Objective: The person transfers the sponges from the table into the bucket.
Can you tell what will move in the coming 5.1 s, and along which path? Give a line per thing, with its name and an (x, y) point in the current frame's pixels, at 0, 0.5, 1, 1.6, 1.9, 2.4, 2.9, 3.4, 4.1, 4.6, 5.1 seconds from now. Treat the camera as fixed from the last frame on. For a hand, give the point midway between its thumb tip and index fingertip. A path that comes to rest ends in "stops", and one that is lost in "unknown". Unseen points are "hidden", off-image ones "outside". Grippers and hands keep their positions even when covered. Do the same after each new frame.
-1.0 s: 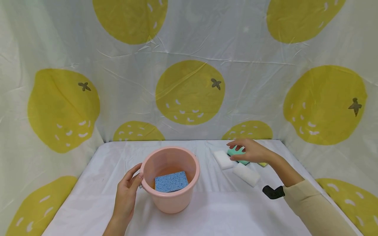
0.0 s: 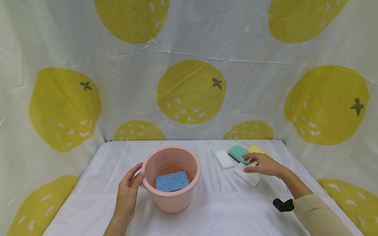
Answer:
white sponge: (247, 175) (247, 175) (246, 173) (248, 168) (248, 165) (243, 159) (231, 155) (220, 152) (203, 148) (184, 153) (172, 158)
right hand: (247, 164) (249, 174) (250, 174) (252, 169) (251, 165) (246, 159) (235, 156) (223, 152) (206, 148) (187, 153) (175, 159)

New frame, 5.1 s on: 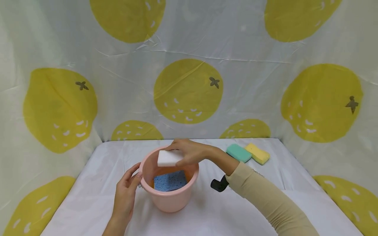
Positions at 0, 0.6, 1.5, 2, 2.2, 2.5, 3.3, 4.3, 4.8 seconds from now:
white sponge: (170, 158) (169, 176) stops
right hand: (173, 158) (170, 159) (181, 152) (192, 148) (197, 147) (205, 144) (229, 142) (259, 146) (265, 155)

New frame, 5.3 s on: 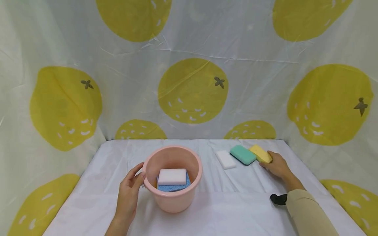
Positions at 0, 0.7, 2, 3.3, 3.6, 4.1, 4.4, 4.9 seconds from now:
yellow sponge: (260, 154) (262, 153) (257, 145) (237, 138) (231, 138) (219, 139) (209, 140) (193, 144)
right hand: (270, 158) (273, 156) (266, 147) (246, 141) (240, 140) (228, 141) (217, 143) (202, 147)

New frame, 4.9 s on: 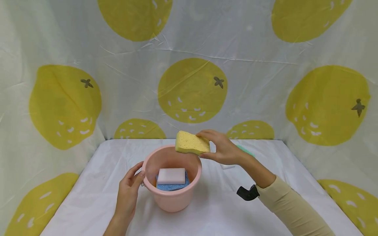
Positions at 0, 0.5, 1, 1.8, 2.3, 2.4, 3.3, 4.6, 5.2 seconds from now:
yellow sponge: (193, 143) (179, 153) (171, 157) (175, 174) stops
right hand: (201, 147) (188, 155) (180, 159) (188, 154) (201, 149) (203, 148) (223, 144) (245, 148) (249, 152)

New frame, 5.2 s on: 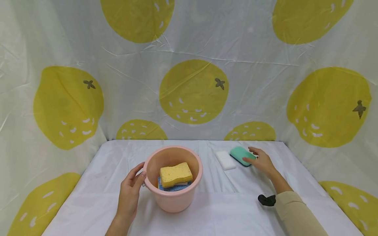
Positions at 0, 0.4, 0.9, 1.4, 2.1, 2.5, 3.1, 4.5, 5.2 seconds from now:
green sponge: (242, 155) (243, 155) (243, 156) (244, 155) (244, 153) (242, 152) (239, 149) (222, 145) (206, 146)
right hand: (250, 153) (251, 157) (251, 158) (252, 157) (252, 153) (249, 151) (247, 149) (231, 147) (216, 147)

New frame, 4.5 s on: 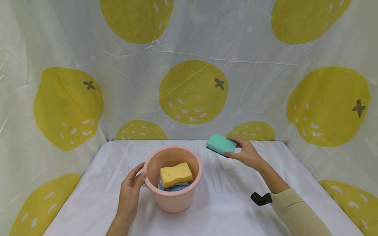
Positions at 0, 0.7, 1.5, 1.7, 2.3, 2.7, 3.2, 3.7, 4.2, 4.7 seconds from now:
green sponge: (221, 145) (206, 145) (186, 152) (183, 153) (175, 155) (172, 155) (173, 165) stops
right hand: (231, 146) (216, 147) (196, 153) (193, 154) (184, 156) (181, 155) (184, 153) (189, 153) (200, 149) (211, 146)

